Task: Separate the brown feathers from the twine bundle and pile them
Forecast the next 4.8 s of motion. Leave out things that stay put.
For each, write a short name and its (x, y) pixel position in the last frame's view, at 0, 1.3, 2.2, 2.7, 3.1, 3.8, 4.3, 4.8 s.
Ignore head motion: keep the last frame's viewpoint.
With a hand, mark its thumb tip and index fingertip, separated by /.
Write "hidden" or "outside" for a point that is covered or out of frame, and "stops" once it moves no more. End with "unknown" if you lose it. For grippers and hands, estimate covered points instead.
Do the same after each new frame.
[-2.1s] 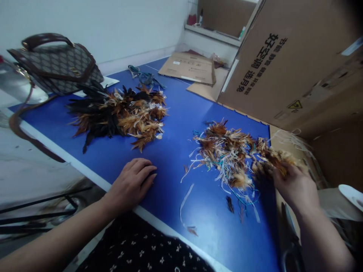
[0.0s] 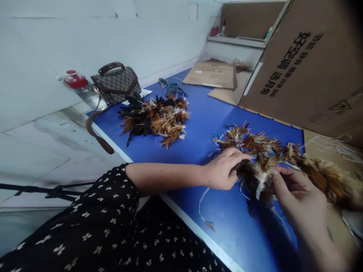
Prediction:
twine-bound feather bundle: (258, 177) (249, 173) (242, 181) (243, 182) (241, 181) (242, 180) (240, 182) (240, 183)
left hand: (234, 174)/(254, 160) (239, 177)/(231, 178) (244, 183)/(236, 179) (238, 181)/(236, 180) (236, 178)/(235, 177) (242, 173)/(238, 176) (247, 182)/(238, 176) (250, 187)/(238, 180)
right hand: (272, 171)/(270, 170) (265, 176)/(267, 166) (241, 180)/(243, 180) (247, 179)/(248, 176) (244, 180)/(245, 180) (249, 177)/(252, 178) (243, 179)/(245, 178) (242, 178)/(243, 179)

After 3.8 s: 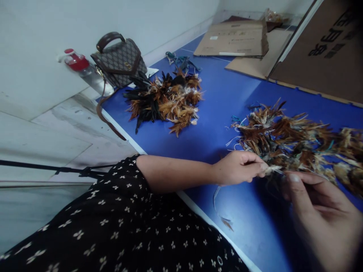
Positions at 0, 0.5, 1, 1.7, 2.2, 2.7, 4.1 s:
left hand: (274, 169)/(266, 173) (280, 181)/(266, 172) (288, 190)/(267, 177) (290, 181)/(264, 179) (289, 178)/(267, 176) (281, 184)/(266, 177) (270, 171)/(267, 175)
right hand: (286, 176)/(287, 175) (275, 177)/(277, 175) (272, 176)/(273, 177) (276, 180)/(281, 180) unknown

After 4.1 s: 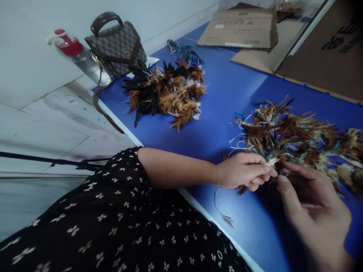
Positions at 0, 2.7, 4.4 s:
twine-bound feather bundle: (273, 174) (272, 186) (297, 187)
left hand: (275, 171)/(272, 175) (275, 189)/(266, 184) (270, 163)/(267, 169)
right hand: (277, 180)/(283, 164) (274, 181)/(277, 182) (323, 176)/(315, 178)

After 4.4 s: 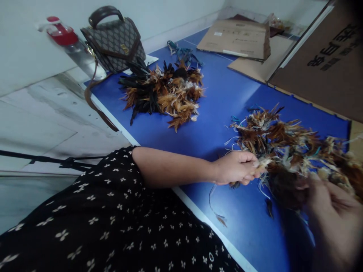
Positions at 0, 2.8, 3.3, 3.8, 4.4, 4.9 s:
twine-bound feather bundle: (285, 187) (274, 181) (276, 180) (264, 182) (260, 185) (259, 185)
bunch of loose brown feathers: (256, 167) (247, 153) (248, 158) (246, 157) (249, 164) (250, 165)
left hand: (262, 165)/(259, 170) (267, 156)/(265, 164) (273, 166)/(272, 165) (280, 172)/(257, 169) (287, 177)/(263, 173) (264, 177)/(253, 171)
right hand: (306, 178)/(300, 180) (282, 187)/(277, 181) unknown

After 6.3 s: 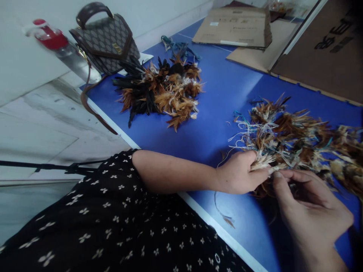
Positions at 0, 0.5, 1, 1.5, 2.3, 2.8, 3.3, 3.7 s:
twine-bound feather bundle: (269, 184) (270, 189) (273, 193) (271, 191) (269, 192) (268, 189) stops
bunch of loose brown feathers: (258, 163) (261, 170) (261, 166) (259, 164) (261, 167) (260, 164) (259, 163) (256, 159)
left hand: (276, 177)/(262, 171) (278, 190)/(270, 178) (304, 191)/(274, 180) (298, 186)/(273, 177) (302, 197)/(276, 183) (299, 184)/(271, 177) (288, 189)/(274, 176) (283, 179)/(273, 171)
right hand: (275, 173)/(278, 173) (278, 179)/(283, 181) (286, 182)/(293, 186) unknown

